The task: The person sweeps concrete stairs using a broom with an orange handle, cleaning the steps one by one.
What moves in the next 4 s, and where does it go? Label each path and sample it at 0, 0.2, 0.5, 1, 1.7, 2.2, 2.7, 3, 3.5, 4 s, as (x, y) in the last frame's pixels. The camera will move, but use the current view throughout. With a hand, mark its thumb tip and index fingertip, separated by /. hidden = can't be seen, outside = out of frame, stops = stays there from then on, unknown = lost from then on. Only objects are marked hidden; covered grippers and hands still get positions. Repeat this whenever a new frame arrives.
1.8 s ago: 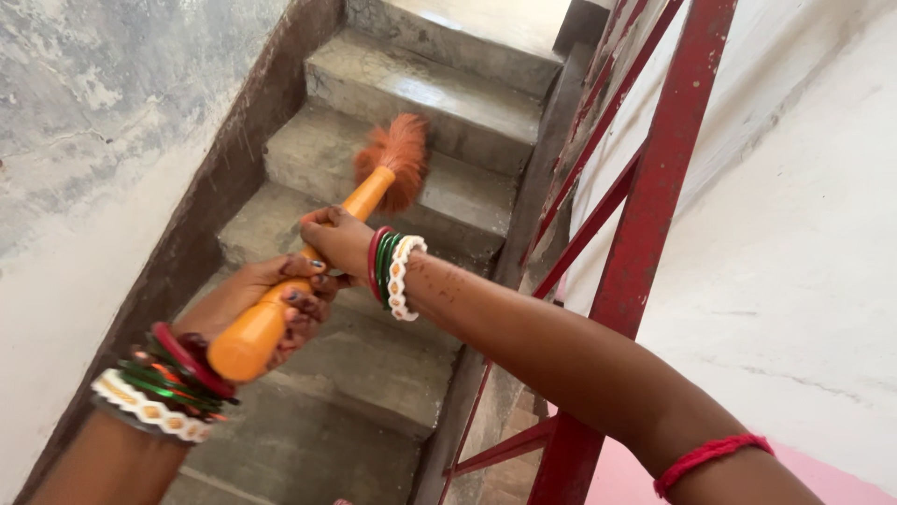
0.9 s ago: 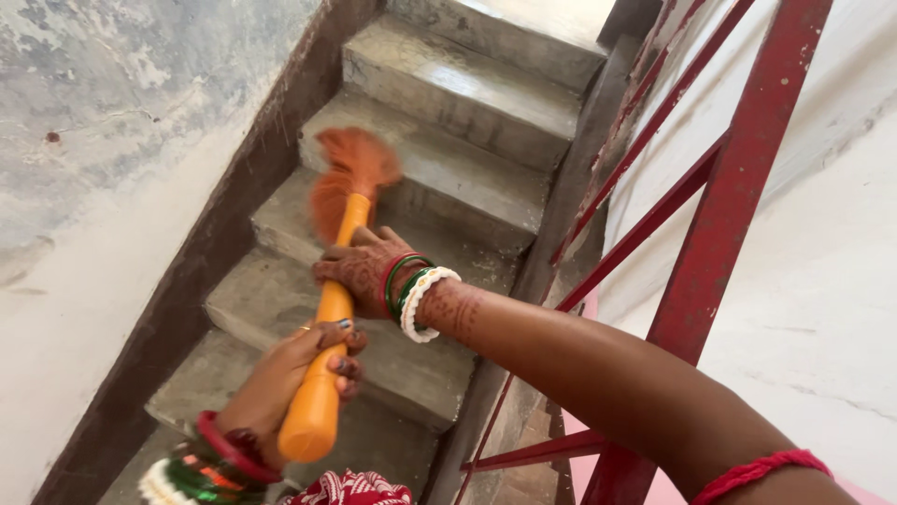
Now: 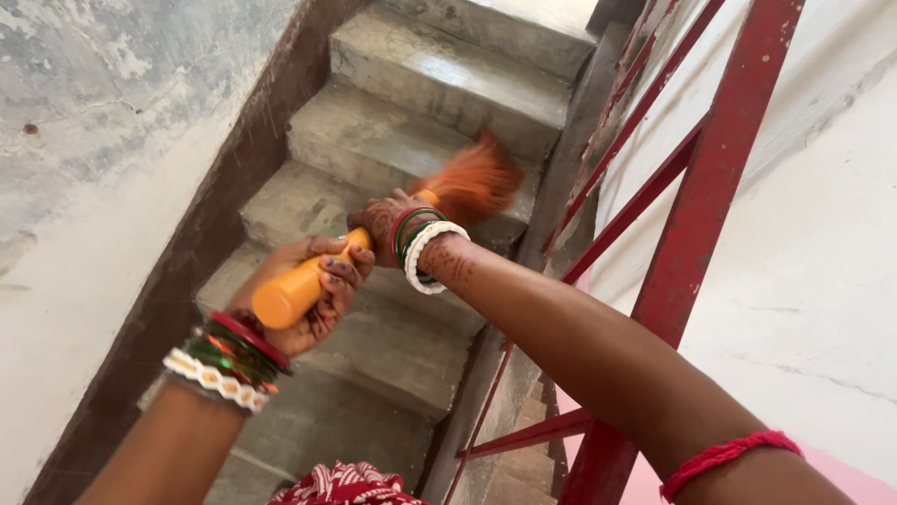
orange-handled broom: (395, 217) (363, 212) (341, 194) (387, 208) (377, 149) (356, 201) (387, 187) (397, 234) (322, 215) (397, 187)
left hand: (343, 239)/(359, 253) (349, 263)/(362, 273) (321, 269)/(338, 280) (345, 210)/(363, 224) (358, 203)/(365, 216) (336, 264)/(336, 280) (312, 277)/(316, 293) (313, 267)/(330, 285) (336, 280)/(342, 286) (302, 220)/(329, 244)
right hand: (361, 254)/(357, 235) (365, 267)/(339, 243) (337, 248)/(315, 228) (372, 234)/(363, 213) (372, 193)/(351, 176) (348, 272)/(325, 241) (331, 266)/(316, 245) (336, 288)/(327, 266) (353, 284)/(315, 267) (343, 236)/(333, 212)

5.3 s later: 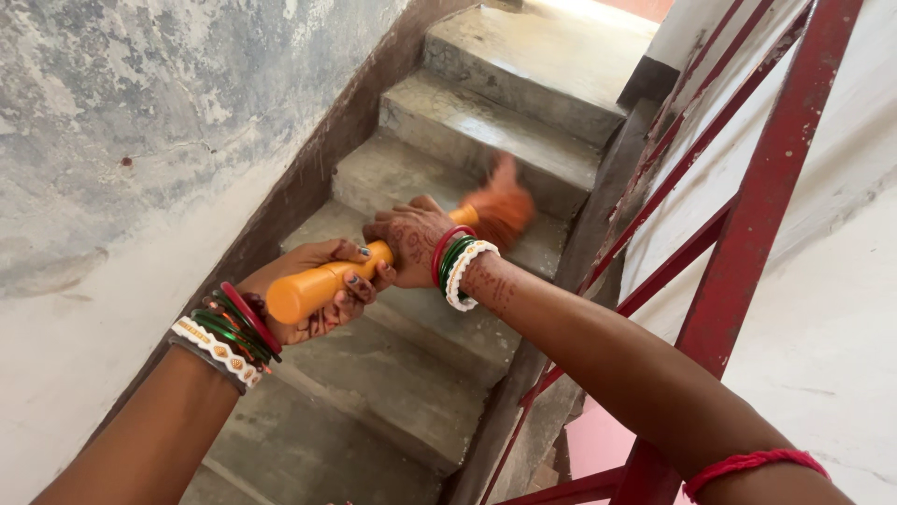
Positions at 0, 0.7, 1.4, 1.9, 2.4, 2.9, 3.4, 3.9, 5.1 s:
orange-handled broom: (428, 233) (382, 242) (428, 265) (395, 245) (411, 254) (417, 264) (368, 245) (452, 266) (450, 290)
left hand: (362, 251)/(381, 269) (387, 288)/(395, 291) (353, 276)/(383, 296) (388, 291)/(397, 292) (362, 296)/(379, 307) (362, 297)/(381, 310) (364, 301)/(372, 293) (403, 290)/(424, 290) (383, 346)/(400, 335)
right hand: (381, 271)/(373, 244) (397, 300)/(367, 275) (384, 293)/(375, 271) (408, 300)/(378, 281) (385, 305)/(365, 278) (390, 308)/(372, 289) (379, 311)/(344, 281) (413, 305)/(412, 277) (433, 280)/(429, 285)

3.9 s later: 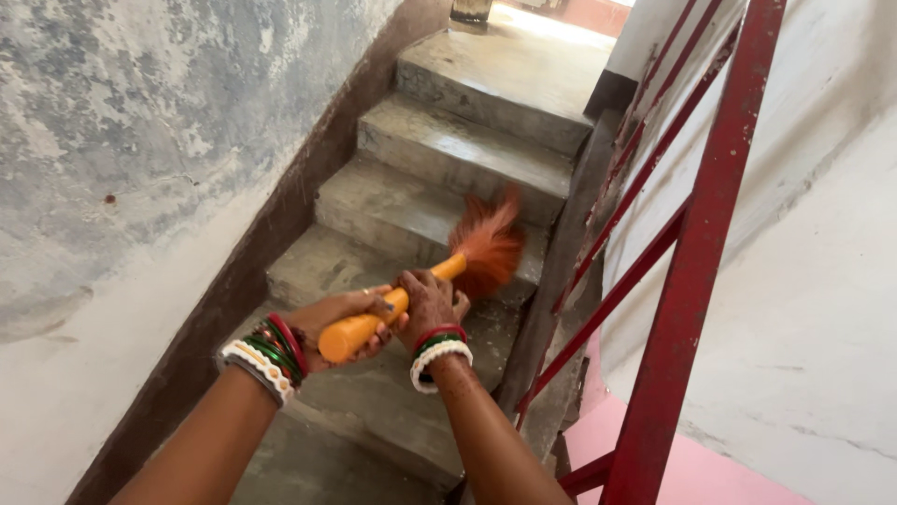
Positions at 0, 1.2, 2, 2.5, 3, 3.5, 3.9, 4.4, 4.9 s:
orange-handled broom: (435, 276) (435, 300) (361, 267) (427, 295) (331, 277) (421, 279) (393, 279) (352, 259) (441, 282)
left hand: (387, 302)/(408, 301) (370, 359)/(387, 348) (325, 341)/(347, 334) (351, 341)/(385, 330) (320, 344)/(326, 315) (329, 309)/(365, 309) (327, 329)/(354, 314) (324, 313)/(341, 281) (389, 305)/(408, 297)
right hand: (399, 317)/(396, 291) (417, 293)/(414, 298) (349, 265)/(366, 251) (405, 298)/(429, 285) (319, 277)/(329, 260) (400, 272)/(416, 261) (370, 280)/(378, 268) (339, 254)/(343, 238) (426, 276)/(432, 266)

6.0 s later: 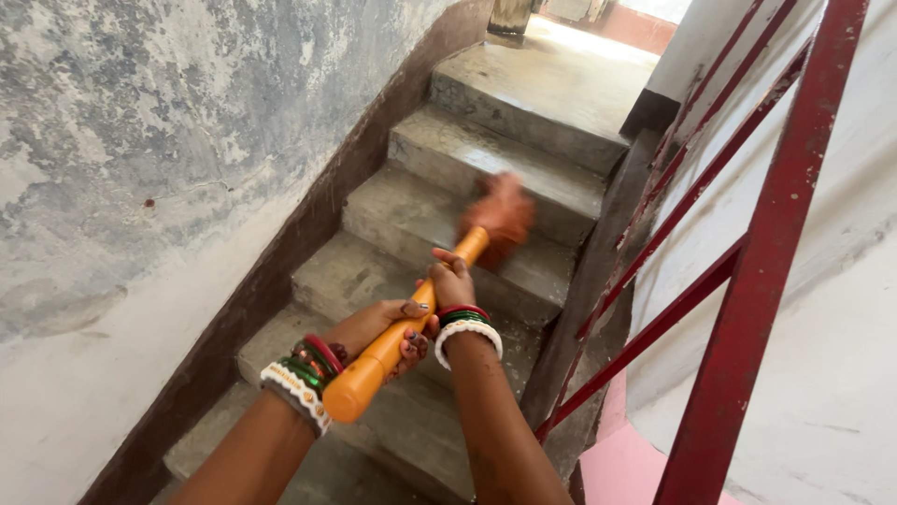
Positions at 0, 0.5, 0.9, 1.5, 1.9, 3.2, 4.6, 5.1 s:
orange-handled broom: (448, 271) (443, 288) (392, 269) (460, 299) (409, 281) (374, 256) (410, 282) (391, 273)
left hand: (427, 309)/(430, 327) (414, 311)/(417, 326) (393, 308)/(395, 309) (424, 318)/(430, 342) (382, 307)/(389, 322) (324, 278)/(339, 288) (386, 317)/(393, 325) (384, 328)/(393, 324)
right hand: (431, 268)/(434, 252) (424, 284)/(424, 274) (382, 269)/(381, 258) (447, 292)/(450, 281) (395, 280)/(394, 272) (350, 257)/(348, 252) (393, 281)/(389, 275) (377, 276)/(372, 268)

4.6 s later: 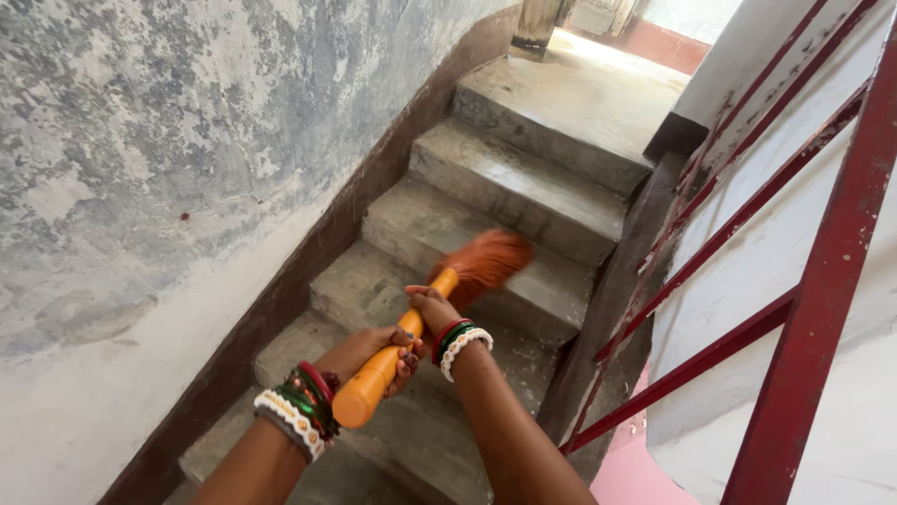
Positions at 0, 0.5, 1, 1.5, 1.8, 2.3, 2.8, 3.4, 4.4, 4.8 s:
orange-handled broom: (432, 299) (415, 291) (492, 298) (402, 267) (415, 257) (489, 296) (403, 260) (454, 270) (390, 288) (474, 312)
left hand: (409, 336)/(415, 344) (411, 352)/(419, 346) (442, 298)/(459, 314) (408, 289)/(417, 289) (427, 301)/(432, 283) (427, 292)/(455, 286) (377, 286)/(390, 267) (449, 308)/(448, 284) (396, 341)/(384, 301) (436, 363)/(444, 327)
right hand: (413, 296)/(409, 288) (399, 291)/(393, 283) (475, 281)/(474, 276) (395, 264)/(389, 261) (411, 252)/(406, 243) (476, 280)/(473, 273) (392, 262)/(384, 259) (444, 266)/(440, 255) (380, 285)/(377, 269) (462, 305)/(465, 291)

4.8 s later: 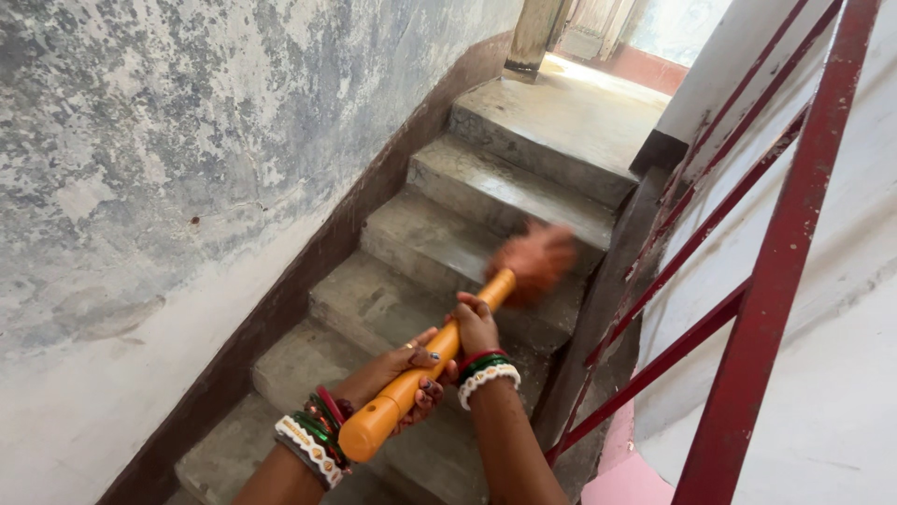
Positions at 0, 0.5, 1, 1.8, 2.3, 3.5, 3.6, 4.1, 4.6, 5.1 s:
orange-handled broom: (469, 313) (440, 339) (425, 312) (438, 301) (410, 284) (404, 280) (402, 270) (488, 281) (458, 312) (414, 292)
left hand: (435, 357)/(441, 326) (410, 386)/(415, 382) (428, 385)/(428, 349) (377, 334)/(391, 317) (432, 354)/(429, 325) (393, 330)/(394, 306) (408, 328)/(399, 307) (472, 318)/(473, 309) (431, 348)/(443, 362) (423, 341)/(429, 354)
right hand: (457, 308)/(460, 295) (420, 347)/(420, 337) (414, 320)/(411, 307) (418, 296)/(418, 293) (408, 294)/(404, 282) (393, 290)/(390, 284) (395, 283)/(390, 274) (475, 277)/(473, 265) (434, 315)/(433, 308) (400, 298)/(398, 284)

